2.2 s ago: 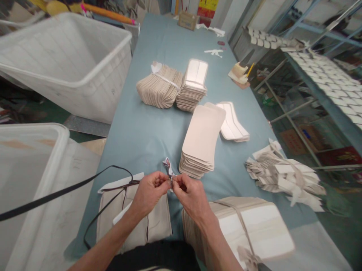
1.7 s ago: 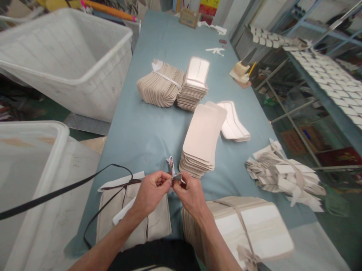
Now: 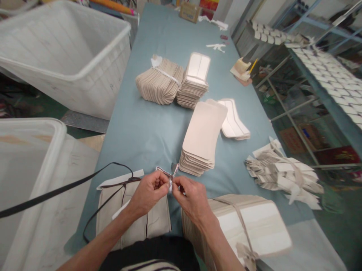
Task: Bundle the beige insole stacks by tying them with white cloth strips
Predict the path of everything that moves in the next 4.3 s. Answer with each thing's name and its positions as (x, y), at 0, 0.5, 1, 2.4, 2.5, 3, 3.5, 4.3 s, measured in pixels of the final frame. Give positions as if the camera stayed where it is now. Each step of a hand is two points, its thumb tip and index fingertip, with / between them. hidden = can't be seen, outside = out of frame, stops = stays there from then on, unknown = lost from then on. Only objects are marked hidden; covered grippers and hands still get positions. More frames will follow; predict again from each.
right hand: (175, 184)/(171, 187) (182, 187)/(180, 188) (177, 183)/(177, 186) (175, 179)/(174, 180) (180, 176)/(177, 177) (171, 179)/(169, 180) (174, 179)/(170, 184) (177, 183)/(173, 186)

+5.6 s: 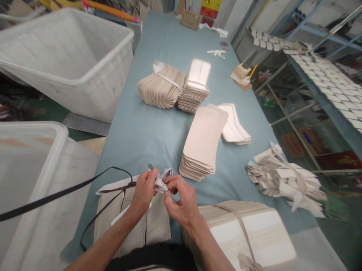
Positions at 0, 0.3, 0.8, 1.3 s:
white cloth strip with red pattern: (161, 181) (168, 177) (168, 177) (180, 166)
left hand: (159, 171)/(156, 181) (163, 166)/(164, 180) (169, 171)/(167, 187) (179, 168)/(176, 174)
right hand: (168, 192)/(167, 194) (175, 177)/(168, 177) (170, 178)/(170, 158) (196, 162)/(192, 161)

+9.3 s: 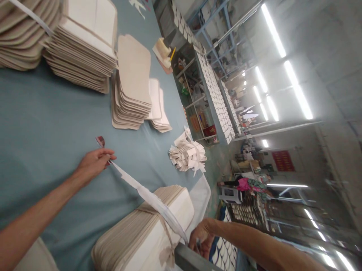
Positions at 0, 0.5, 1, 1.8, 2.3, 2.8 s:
white cloth strip with red pattern: (148, 196) (146, 195) (145, 197) (142, 191) (142, 197) (140, 202)
left hand: (111, 155)/(115, 153) (114, 153)/(118, 151) (117, 152)/(123, 150) (120, 144)/(126, 140) (117, 151)/(125, 143) (113, 161)/(115, 151)

